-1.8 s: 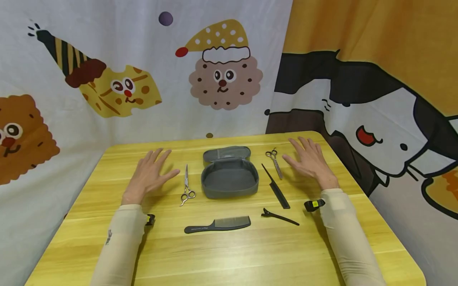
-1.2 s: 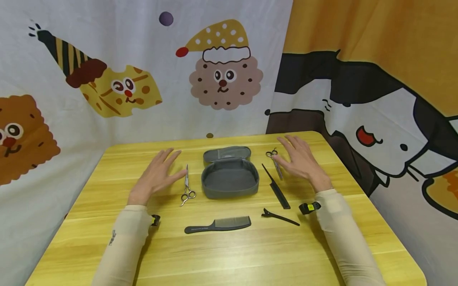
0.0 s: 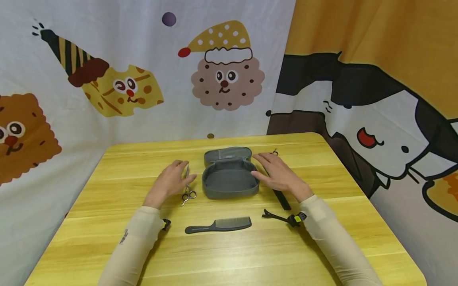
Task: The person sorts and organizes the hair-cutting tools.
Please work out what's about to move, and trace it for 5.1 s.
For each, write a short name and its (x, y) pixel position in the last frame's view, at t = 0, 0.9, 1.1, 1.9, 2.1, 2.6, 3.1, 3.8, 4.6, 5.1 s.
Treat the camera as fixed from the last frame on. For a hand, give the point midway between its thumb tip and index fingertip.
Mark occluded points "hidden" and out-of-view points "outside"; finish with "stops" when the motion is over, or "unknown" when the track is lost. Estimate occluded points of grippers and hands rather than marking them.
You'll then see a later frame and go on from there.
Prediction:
silver hair-cutting scissors: (188, 187) (188, 187) (188, 185) (189, 183) (189, 182) (191, 182) (191, 182) (192, 180) (189, 173) (192, 165)
left hand: (192, 168) (188, 185) (189, 187) (188, 190) (187, 191) (187, 190) (188, 192) (188, 189) (188, 178) (190, 172)

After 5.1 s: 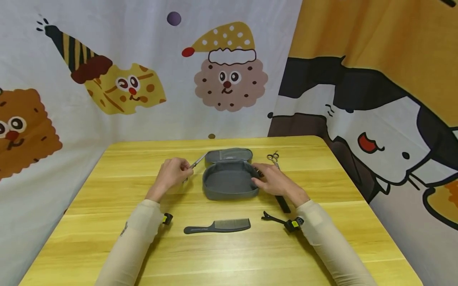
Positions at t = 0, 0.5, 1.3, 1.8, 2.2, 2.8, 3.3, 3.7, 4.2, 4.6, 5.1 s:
silver hair-cutting scissors: (193, 165) (197, 156) (202, 151) (202, 154) (203, 154) (205, 153) (209, 152) (213, 151) (216, 151) (218, 151) (220, 150)
left hand: (191, 171) (195, 161) (197, 154) (194, 156) (196, 156) (203, 154) (207, 153) (213, 152) (216, 152) stops

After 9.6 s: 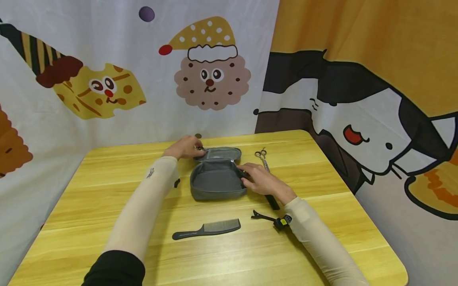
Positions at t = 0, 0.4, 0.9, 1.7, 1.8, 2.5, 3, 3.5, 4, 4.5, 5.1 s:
left hand: (205, 150) (208, 150) (209, 150) (206, 147) (205, 147) (205, 163) (203, 175) (200, 175) (200, 178) stops

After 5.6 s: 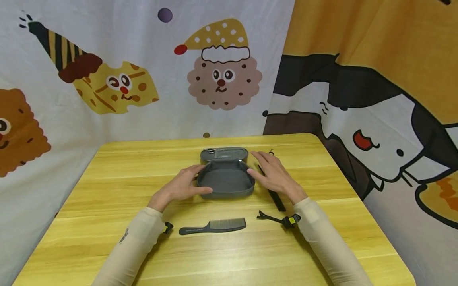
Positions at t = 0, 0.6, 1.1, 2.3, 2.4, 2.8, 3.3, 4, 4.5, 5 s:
right hand: (251, 162) (265, 156) (271, 157) (274, 167) (275, 166) (275, 167) (276, 167) (279, 169) (282, 171) (284, 171)

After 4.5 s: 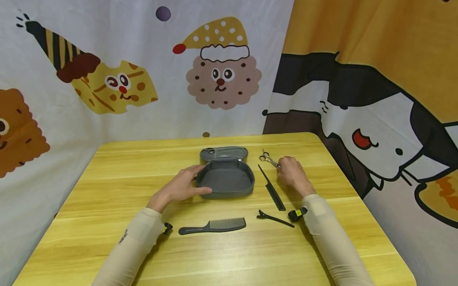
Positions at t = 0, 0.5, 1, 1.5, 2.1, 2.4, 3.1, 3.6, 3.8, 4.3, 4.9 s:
silver thinning scissors: (274, 163) (274, 163) (274, 162) (274, 156) (267, 150) (263, 150) (251, 152) (243, 158) (241, 161) stops
right hand: (282, 170) (284, 170) (282, 168) (280, 161) (272, 155) (269, 153) (259, 155) (252, 161) stops

